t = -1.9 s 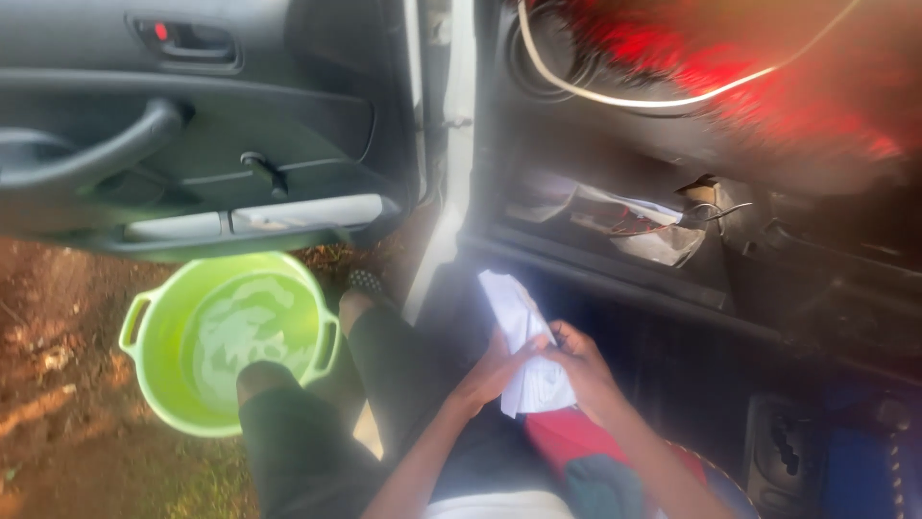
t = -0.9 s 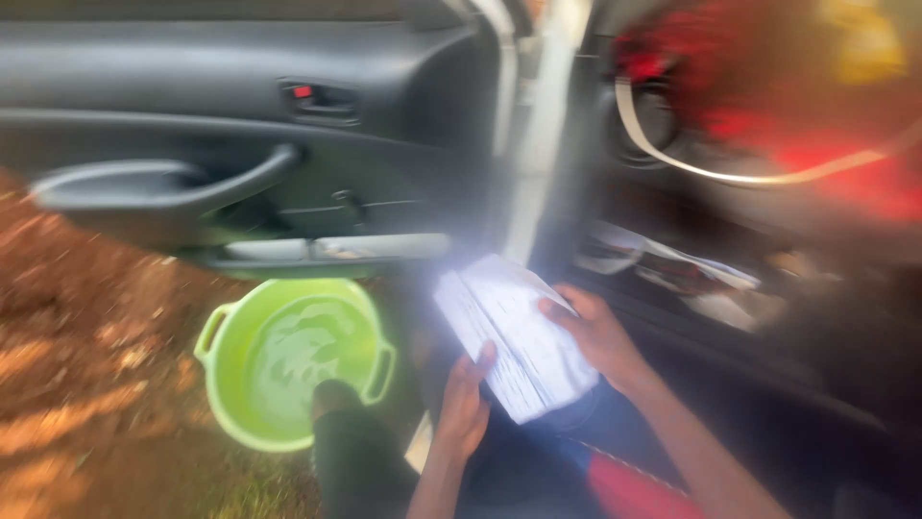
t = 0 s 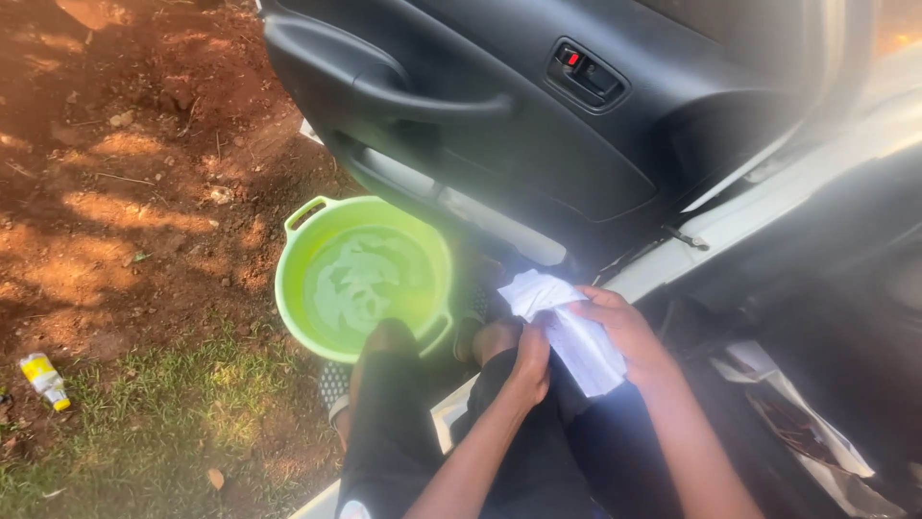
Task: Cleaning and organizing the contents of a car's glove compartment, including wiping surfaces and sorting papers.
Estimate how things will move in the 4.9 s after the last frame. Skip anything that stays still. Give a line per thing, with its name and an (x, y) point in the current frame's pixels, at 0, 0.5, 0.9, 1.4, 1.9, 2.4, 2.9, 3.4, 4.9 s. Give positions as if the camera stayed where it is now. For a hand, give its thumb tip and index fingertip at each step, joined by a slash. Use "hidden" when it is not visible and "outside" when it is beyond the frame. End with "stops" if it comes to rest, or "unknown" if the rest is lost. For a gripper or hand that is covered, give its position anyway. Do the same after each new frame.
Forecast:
white paper sheet with handwritten notes: (569, 332) (691, 398) (750, 468) (772, 486) (758, 480) (758, 474) (748, 472) stops
left hand: (566, 307)/(560, 311) (639, 417)/(627, 370) (672, 500)/(672, 455) (700, 513)/(679, 462) (694, 507)/(663, 454) (691, 506)/(662, 459) (681, 497)/(656, 452) stops
right hand: (567, 305)/(554, 301) (780, 360)/(766, 371) (841, 432)/(820, 419) (859, 444)/(844, 432) (841, 435)/(833, 433) (848, 415)/(830, 407) (837, 415)/(822, 411) (834, 413)/(821, 412) (828, 413)/(821, 409)

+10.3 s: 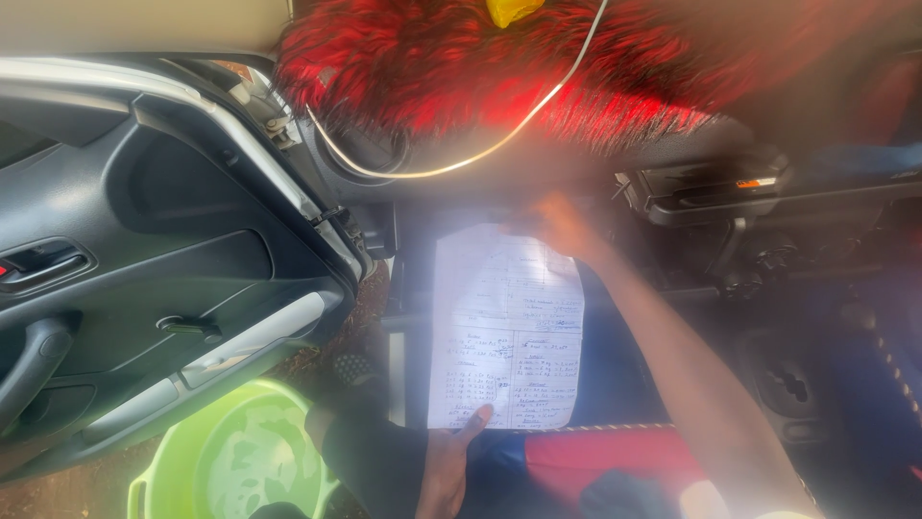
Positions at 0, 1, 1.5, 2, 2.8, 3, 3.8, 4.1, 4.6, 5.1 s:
left hand: (489, 407)/(474, 391) (486, 413)/(480, 386) (484, 414)/(476, 383) (483, 413)/(483, 388) (485, 411)/(486, 394) (484, 412)/(490, 394) (479, 412)/(498, 416) (482, 414)/(499, 409) (480, 418)/(449, 451) (483, 417)/(452, 452)
right hand: (501, 227)/(500, 229) (490, 224)/(496, 218) (494, 224)/(492, 221) (536, 229)/(526, 212) (551, 239)/(599, 246) (551, 239)/(601, 248) (547, 243)/(596, 252) (549, 241)/(599, 250) (554, 236)/(568, 247) (554, 234)/(592, 255)

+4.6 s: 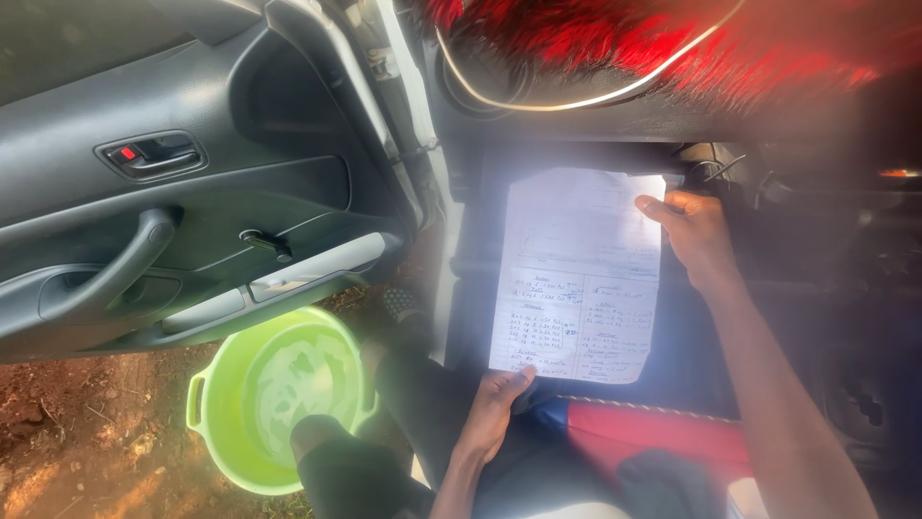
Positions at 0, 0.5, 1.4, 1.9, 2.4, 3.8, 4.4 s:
right hand: (640, 201)/(651, 215) (642, 198)/(680, 225) (639, 202)/(684, 219) (641, 201)/(675, 223) (641, 202)/(676, 223) (640, 203)/(679, 225) (642, 203)/(690, 223)

